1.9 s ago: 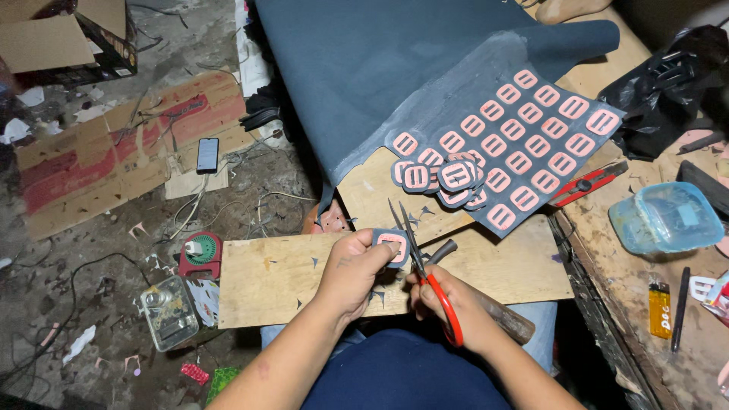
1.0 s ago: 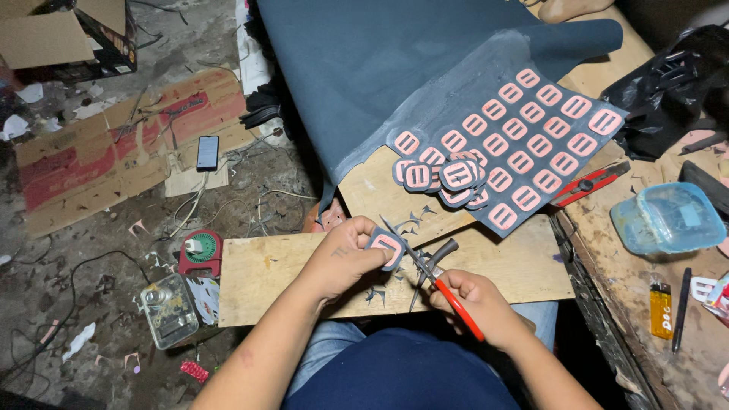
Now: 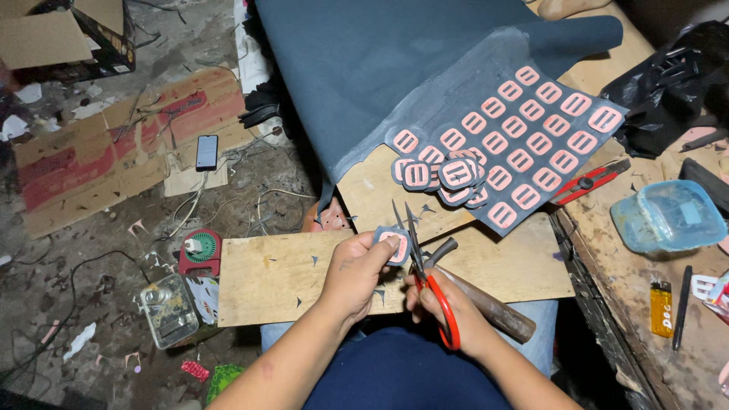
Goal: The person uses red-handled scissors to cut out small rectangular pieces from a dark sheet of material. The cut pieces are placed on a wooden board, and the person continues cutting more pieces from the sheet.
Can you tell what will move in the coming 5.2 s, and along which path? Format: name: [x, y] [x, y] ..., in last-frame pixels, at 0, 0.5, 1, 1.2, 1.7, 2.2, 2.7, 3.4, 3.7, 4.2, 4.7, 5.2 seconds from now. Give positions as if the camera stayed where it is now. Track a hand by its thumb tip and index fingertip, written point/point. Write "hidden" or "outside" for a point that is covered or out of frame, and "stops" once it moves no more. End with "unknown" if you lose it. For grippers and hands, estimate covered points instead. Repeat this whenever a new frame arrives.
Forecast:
red-handled scissors: [426, 279] [429, 279] [432, 281] [429, 283] [432, 281] [434, 282] [439, 287] [438, 285] [445, 293] [603, 246] [579, 205] [560, 161]
pink and grey buckle cutout: [392, 246] [385, 245] [383, 242] [387, 254] [393, 258] [387, 252] [381, 252] [387, 262] [386, 272] [356, 267] [363, 262] [347, 250]
left hand: [394, 241]/[407, 245] [390, 241]/[398, 247] [384, 233]/[391, 233] [390, 244]/[396, 242] [400, 252]/[403, 249] [393, 248]/[399, 247] [386, 248]/[396, 249] [393, 258]/[401, 260] [391, 268]/[399, 268] [357, 263]/[360, 252] [359, 257]/[358, 248] [347, 248]/[346, 244]
right hand: [422, 293]/[407, 284] [433, 292]/[418, 297] [429, 299]/[424, 300] [425, 300]/[419, 297] [430, 296]/[417, 293] [432, 298]/[423, 298] [438, 307]/[432, 306] [439, 301]/[430, 306] [446, 313]/[444, 313] [583, 269]/[617, 265] [560, 222]/[590, 216] [554, 178]/[581, 167]

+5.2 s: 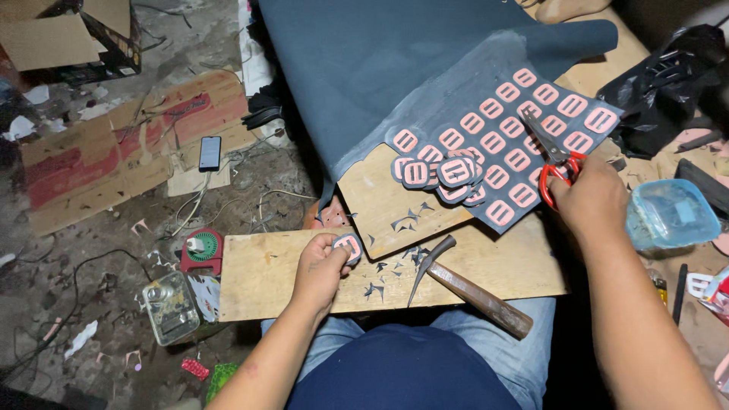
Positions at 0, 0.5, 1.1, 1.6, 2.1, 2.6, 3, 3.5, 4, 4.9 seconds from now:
dark sheet with pink buckle shapes: [439, 89] [439, 89] [439, 89] [417, 82] [412, 76] [417, 73] [423, 61] [428, 54] [412, 61] [413, 61]
wooden-handled hammer: [467, 290] [467, 290] [467, 284] [461, 287] [464, 297] [450, 280] stops
pink and grey buckle cutout: [347, 248] [362, 267] [355, 246] [328, 161] [314, 170] [313, 172] [313, 169] [301, 127] [345, 187] [323, 119]
left hand: [347, 247]/[346, 243] [364, 265]/[363, 260] [355, 245]/[353, 241] [323, 157]/[323, 151] [311, 170]/[309, 162] [310, 175]/[307, 170] [309, 174]/[307, 168] [297, 130]/[294, 126] [344, 190]/[343, 191] [323, 120]/[323, 116]
right hand: [552, 178]/[579, 168] [494, 250]/[508, 237] [495, 316]/[505, 286] [478, 322]/[489, 293] [494, 345]/[483, 293] [495, 78]/[477, 47] [489, 48]/[489, 40] [497, 25]/[510, 13] [438, 224]/[444, 193] [435, 245]/[445, 208]

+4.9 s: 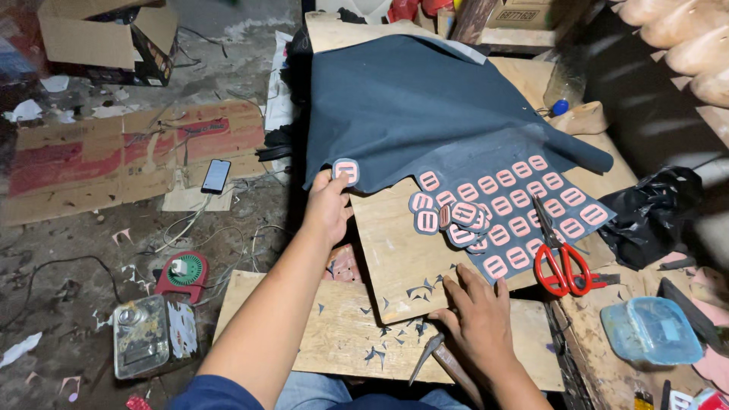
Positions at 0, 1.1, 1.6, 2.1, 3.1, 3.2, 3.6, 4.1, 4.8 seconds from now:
dark sheet with pink buckle shapes: [442, 142] [445, 140] [445, 140] [445, 140] [455, 136] [457, 134] [448, 140] stops
pink and grey buckle cutout: [345, 172] [344, 176] [355, 192] [355, 210] [350, 72] [359, 48] [290, 133] [463, 263] hidden
pile of pink buckle cutouts: [454, 219] [454, 219] [454, 219] [454, 219] [454, 219] [454, 219] [454, 219] [454, 219] [462, 238]
left hand: [346, 173]/[345, 168] [343, 175]/[343, 175] [357, 189]/[358, 188] [356, 210]/[354, 211] [349, 69]/[349, 71] [351, 53]/[349, 53] [290, 132]/[287, 133] [448, 277]/[442, 260] [427, 249]/[427, 225]
right hand: [432, 314]/[447, 279] [484, 294]/[481, 304] [502, 297]/[503, 306] [506, 293]/[507, 300] [449, 328]/[461, 321] [448, 334]/[459, 327] [448, 346]/[452, 341] [464, 260]/[460, 257] [448, 251]/[460, 217]

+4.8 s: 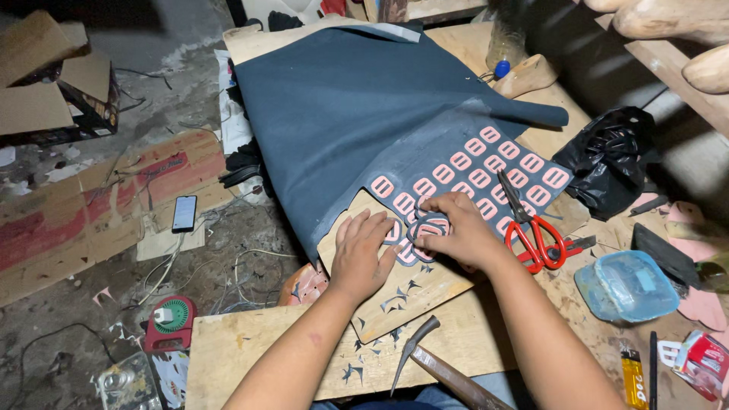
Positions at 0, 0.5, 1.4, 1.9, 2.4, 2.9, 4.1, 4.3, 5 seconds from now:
dark sheet with pink buckle shapes: [390, 131] [390, 131] [390, 131] [390, 131] [389, 129] [391, 127] [383, 100] [384, 93] [370, 81]
pile of pink buckle cutouts: [419, 235] [419, 243] [414, 256] [521, 227] [534, 213] [548, 203] [464, 290] [467, 290] [517, 209]
pink and grey buckle cutout: hidden hidden hidden [444, 238] [444, 238] [444, 238] [409, 105] [395, 97] [376, 69]
left hand: [397, 248]/[391, 223] [393, 249]/[391, 226] [380, 235]/[397, 232] [395, 222]/[398, 220] [396, 183]/[397, 192] [392, 183]/[392, 177] [387, 106]/[395, 102] [375, 100]/[383, 90] [356, 87]/[363, 75]
right hand: [419, 244]/[424, 206] [422, 248]/[429, 222] [408, 266]/[426, 229] [509, 228]/[543, 206] [522, 213]/[553, 191] [545, 200]/[570, 184] [452, 295]/[473, 260] [456, 295]/[478, 258] [459, 216]/[470, 225]

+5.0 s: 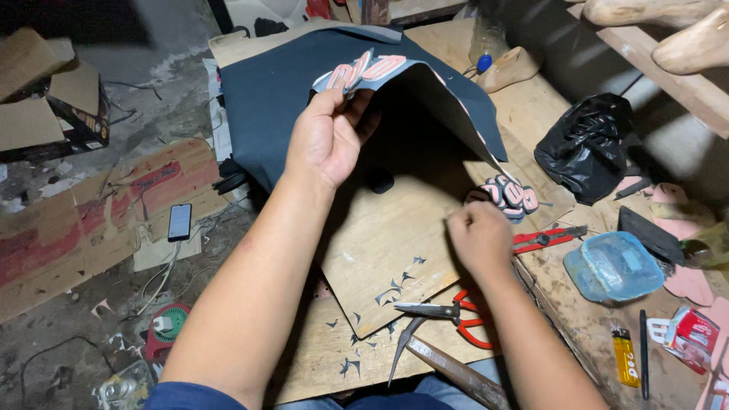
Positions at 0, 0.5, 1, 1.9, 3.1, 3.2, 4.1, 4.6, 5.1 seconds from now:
red-handled scissors: [454, 314] [454, 314] [454, 314] [454, 314] [479, 245] [474, 199] [520, 115] [514, 240] [485, 398]
dark sheet with pink buckle shapes: [353, 80] [360, 88] [362, 88] [349, 174] [342, 179] [347, 177] [357, 168] [351, 210] [356, 231]
pink and grey buckle cutout: [359, 68] [332, 91] [318, 91] [296, 299] [291, 296] [291, 298] [253, 251] [247, 295] [258, 312]
left hand: [341, 86]/[347, 75] [313, 111]/[321, 96] [301, 109]/[308, 95] [280, 283]/[283, 270] [296, 320]/[299, 311] [299, 325]/[302, 316] [242, 278]/[235, 266] [306, 335]/[310, 314] [380, 363]/[384, 344]
right hand: [450, 210]/[461, 217] [366, 181]/[373, 168] [351, 169]/[358, 150] [504, 206]/[503, 192] [482, 238]/[490, 218] [480, 197]/[489, 183] [536, 122]/[558, 129] [518, 243]/[549, 238] [505, 409]/[498, 393]

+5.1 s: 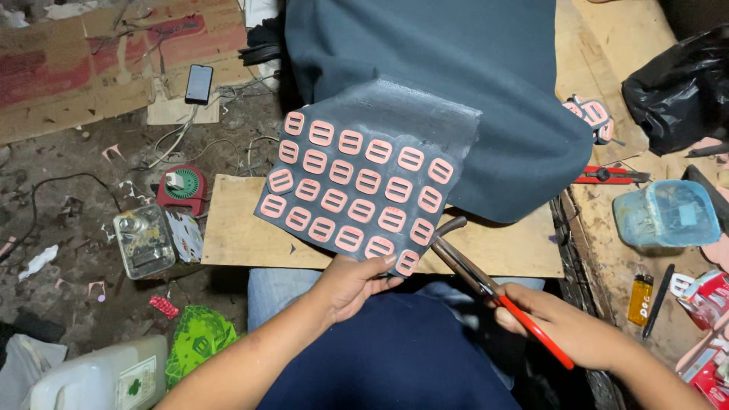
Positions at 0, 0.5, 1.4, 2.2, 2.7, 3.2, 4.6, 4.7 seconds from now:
red-handled scissors: [499, 298] [480, 292] [468, 284] [451, 276] [431, 272] [424, 275] [434, 278] [428, 275]
dark sheet with pink buckle shapes: [410, 114] [408, 118] [410, 121] [411, 122] [410, 124] [408, 132] stops
pink and grey buckle cutout: [280, 181] [276, 176] [276, 177] [275, 183] [272, 188] [266, 196] [260, 199] [259, 196]
left hand: [391, 256]/[396, 242] [388, 262]/[390, 244] [388, 266]/[391, 252] [366, 254]/[370, 240] [369, 260]/[372, 244] [351, 256]/[353, 235] [321, 252]/[322, 233] [321, 252]/[324, 231]
right hand: [498, 318]/[491, 307] [479, 312]/[482, 311] [474, 304]/[486, 311] [456, 293]/[468, 302] [434, 287]/[452, 297] [431, 290]/[445, 299] [447, 280]/[452, 314] [435, 277]/[445, 304]

